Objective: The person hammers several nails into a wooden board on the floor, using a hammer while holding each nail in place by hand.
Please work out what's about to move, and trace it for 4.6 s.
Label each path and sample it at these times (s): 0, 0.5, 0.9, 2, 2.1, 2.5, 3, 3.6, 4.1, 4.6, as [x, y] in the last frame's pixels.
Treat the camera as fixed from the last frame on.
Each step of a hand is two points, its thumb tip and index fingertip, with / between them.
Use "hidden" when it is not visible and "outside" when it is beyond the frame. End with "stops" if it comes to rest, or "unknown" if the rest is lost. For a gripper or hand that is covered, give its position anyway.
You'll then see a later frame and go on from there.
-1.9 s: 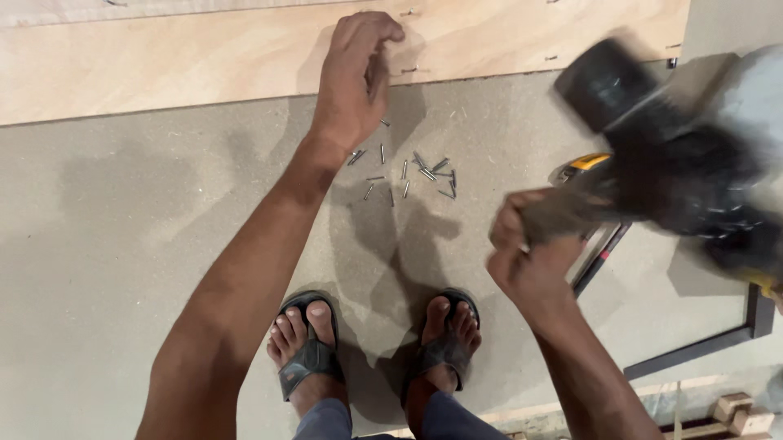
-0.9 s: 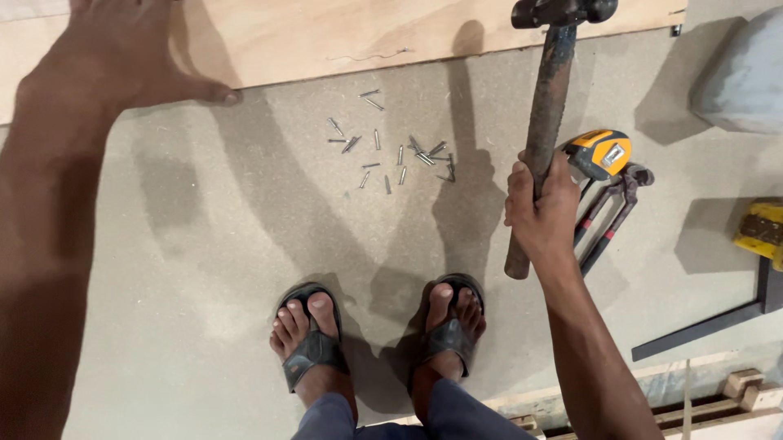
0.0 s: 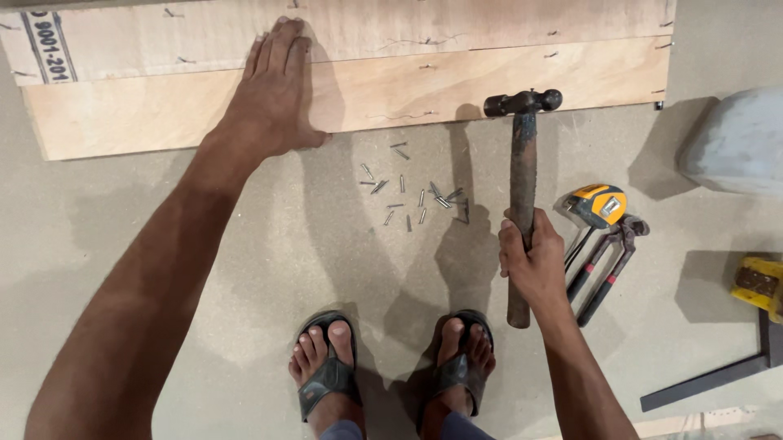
ball-peen hammer: [524, 189] [524, 185] [529, 188] [510, 161] [511, 159] [510, 160] [506, 161] [506, 148] [497, 158] [496, 152]
small steel nail: hidden hidden hidden hidden hidden hidden [390, 183] [401, 124] [413, 66] [410, 64]
left hand: [324, 143]/[297, 35] [376, 136]/[363, 35] [431, 123]/[421, 17] [406, 194]/[409, 186] [405, 190]/[403, 186] [398, 179]/[398, 171] [382, 189]/[388, 169] [388, 172]/[399, 154] [414, 69]/[412, 64] [413, 69]/[411, 58]
right hand: [505, 222]/[506, 221] [507, 220]/[507, 215] [512, 221]/[507, 214] [492, 183]/[492, 186] [493, 181]/[492, 184] [492, 179]/[491, 183] [489, 179]/[489, 184] [488, 176]/[488, 179] [479, 187]/[480, 186] [479, 184]/[477, 185]

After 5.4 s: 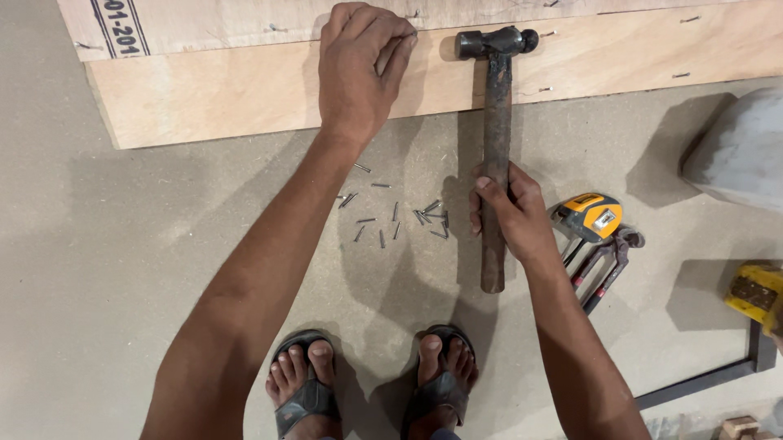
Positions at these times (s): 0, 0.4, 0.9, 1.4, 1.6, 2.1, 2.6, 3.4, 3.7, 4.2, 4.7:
ball-peen hammer: [497, 147] [498, 132] [520, 115] [567, 135] [496, 100] [516, 119] [522, 123] [524, 117] [524, 114] [515, 119] [509, 147]
small steel nail: hidden hidden hidden hidden hidden hidden hidden [437, 108] [446, 85] [431, 84] [428, 91]
left hand: [410, 40]/[405, 33] [410, 48]/[408, 40] [411, 50]/[410, 41] [382, 41]/[399, 21] [353, 40]/outside [376, 49]/[387, 11] [441, 204]/[441, 192] [431, 109]/[435, 103] [439, 80]/[435, 79] [429, 85]/[424, 79] [429, 93]/[425, 85]
right hand: [481, 180]/[475, 177] [493, 192]/[525, 145] [495, 185]/[552, 131] [496, 184]/[554, 140] [487, 180]/[529, 128] [500, 155]/[542, 95] [509, 146]/[539, 94] [510, 142]/[542, 92] [509, 141]/[541, 91] [505, 149]/[534, 91] [495, 210]/[530, 167]

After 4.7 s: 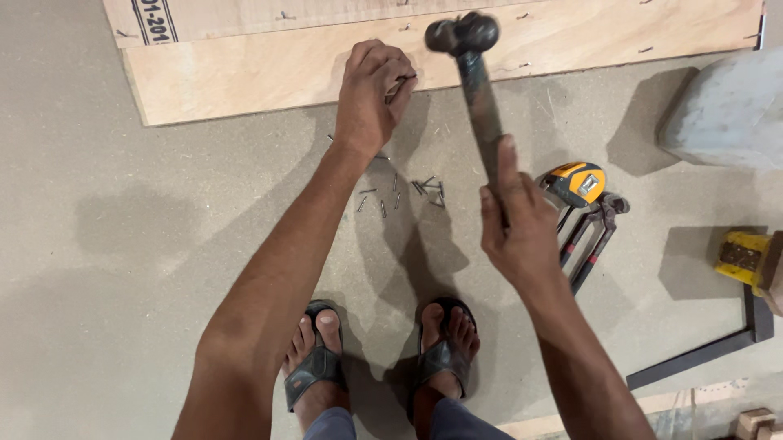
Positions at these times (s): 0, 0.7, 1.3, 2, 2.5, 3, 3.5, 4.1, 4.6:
ball-peen hammer: [486, 122] [475, 117] [471, 123] [508, 140] [498, 124] [498, 121] [453, 103] [325, 126] [284, 114]
small steel nail: [410, 77] [429, 88] stops
small steel nail: hidden hidden hidden hidden hidden hidden [282, 157] [156, 67] [159, 69]
left hand: [413, 83]/[409, 74] [385, 158]/[388, 125] [397, 179]/[402, 151] [397, 193]/[403, 162] [391, 191]/[400, 164] [429, 190]/[435, 173] [286, 173]/[286, 151] [141, 80]/[135, 70] [142, 82]/[137, 71]
right hand: [478, 186]/[505, 137] [477, 184]/[499, 132] [476, 174]/[501, 128] [485, 193]/[507, 155] [490, 140]/[512, 90] [491, 144]/[509, 93] [445, 141]/[471, 84] [328, 165]/[337, 102] [309, 168]/[293, 100]

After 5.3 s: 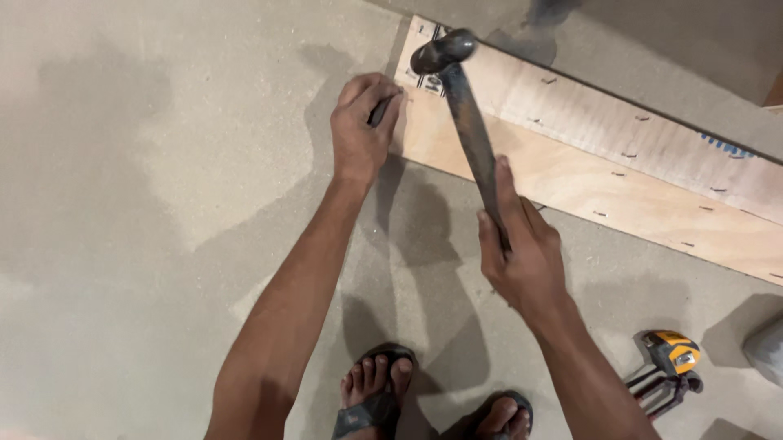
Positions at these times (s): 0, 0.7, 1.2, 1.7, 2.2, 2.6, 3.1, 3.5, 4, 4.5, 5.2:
ball-peen hammer: [476, 141] [445, 138] [446, 134] [622, 221] [630, 217] [638, 229] [633, 226] [619, 222] [521, 201] [487, 186] [441, 185]
small steel nail: hidden hidden hidden hidden hidden hidden hidden [466, 204] [366, 135] [374, 125] [379, 140]
left hand: [399, 99]/[396, 91] [429, 134]/[353, 73] [426, 128]/[359, 71] [443, 155]/[393, 82] [495, 226]/[512, 192] [559, 289]/[573, 287] [562, 291]/[572, 283] [462, 215]/[470, 204] [361, 136]/[358, 131] [373, 133]/[368, 125] [375, 141]/[371, 132]
right hand: [483, 217]/[505, 163] [461, 204]/[480, 154] [458, 197]/[467, 141] [595, 250]/[599, 231] [623, 247]/[627, 246] [626, 252]/[632, 248] [624, 250]/[628, 248] [598, 247]/[597, 258] [504, 238]/[508, 251] [474, 235]/[481, 231] [448, 233]/[463, 225]

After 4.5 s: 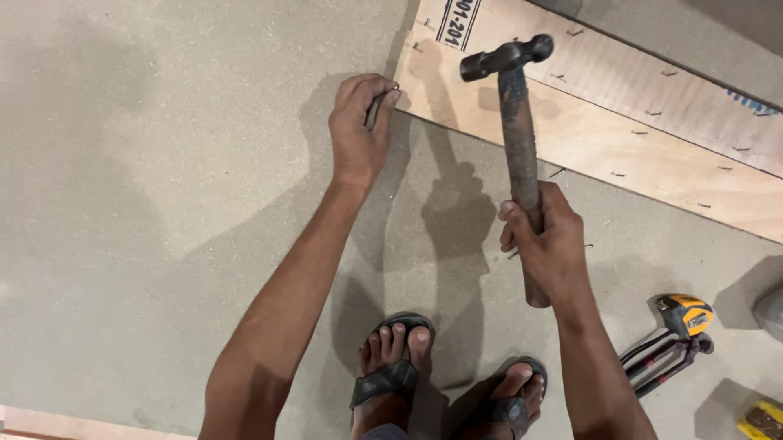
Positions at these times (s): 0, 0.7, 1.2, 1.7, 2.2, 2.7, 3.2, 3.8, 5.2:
ball-peen hammer: [520, 153] [473, 152] [475, 147] [470, 149] [492, 155] [653, 227] [665, 233] [662, 240] [653, 232]
small steel nail: [396, 88] [402, 106] [395, 106] stops
left hand: [396, 97]/[391, 89] [398, 106]/[394, 96] [405, 111]/[392, 94] [433, 117]/[363, 54] [425, 101]/[372, 52] [433, 117]/[428, 81] [538, 240]/[549, 233] [574, 293]/[578, 285] [510, 205]/[536, 194]
right hand: [506, 205]/[513, 201] [480, 203]/[494, 195] [482, 216]/[499, 202] [470, 211]/[487, 200] [490, 216]/[505, 208] [625, 250]/[624, 258] [640, 249]/[635, 256] [641, 248]/[637, 260] [633, 239]/[628, 251]

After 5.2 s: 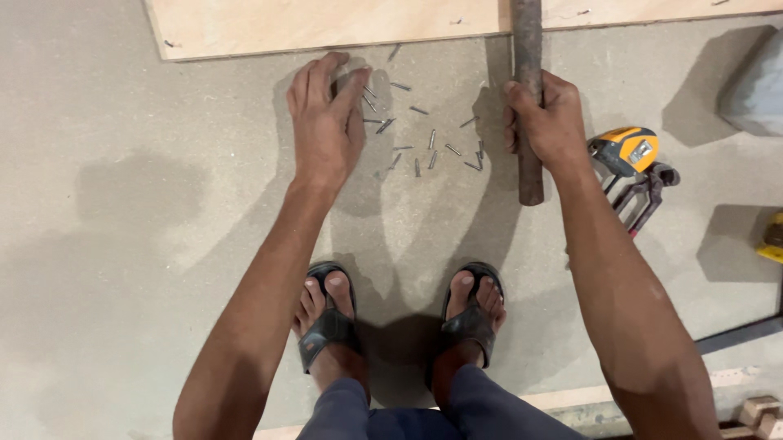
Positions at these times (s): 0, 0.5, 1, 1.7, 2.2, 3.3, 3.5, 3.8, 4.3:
ball-peen hammer: [527, 64] [528, 62] [529, 63] [531, 61] [529, 57] [523, 55] [508, 46] [469, 45] [419, 3]
small steel nail: [394, 53] [394, 53] [398, 60] [404, 71] [341, 42] outside outside outside outside
left hand: [352, 98]/[368, 74] [393, 62]/[392, 50] [396, 87]/[399, 81] [393, 80]/[396, 76] [335, 49]/[342, 48] outside outside outside outside
right hand: [509, 83]/[511, 99] [510, 85]/[511, 100] [508, 85]/[510, 100] [509, 84]/[509, 99] [510, 85]/[509, 98] [502, 97]/[499, 97] [487, 102]/[490, 94] [464, 100]/[478, 91] [422, 83]/[443, 55]

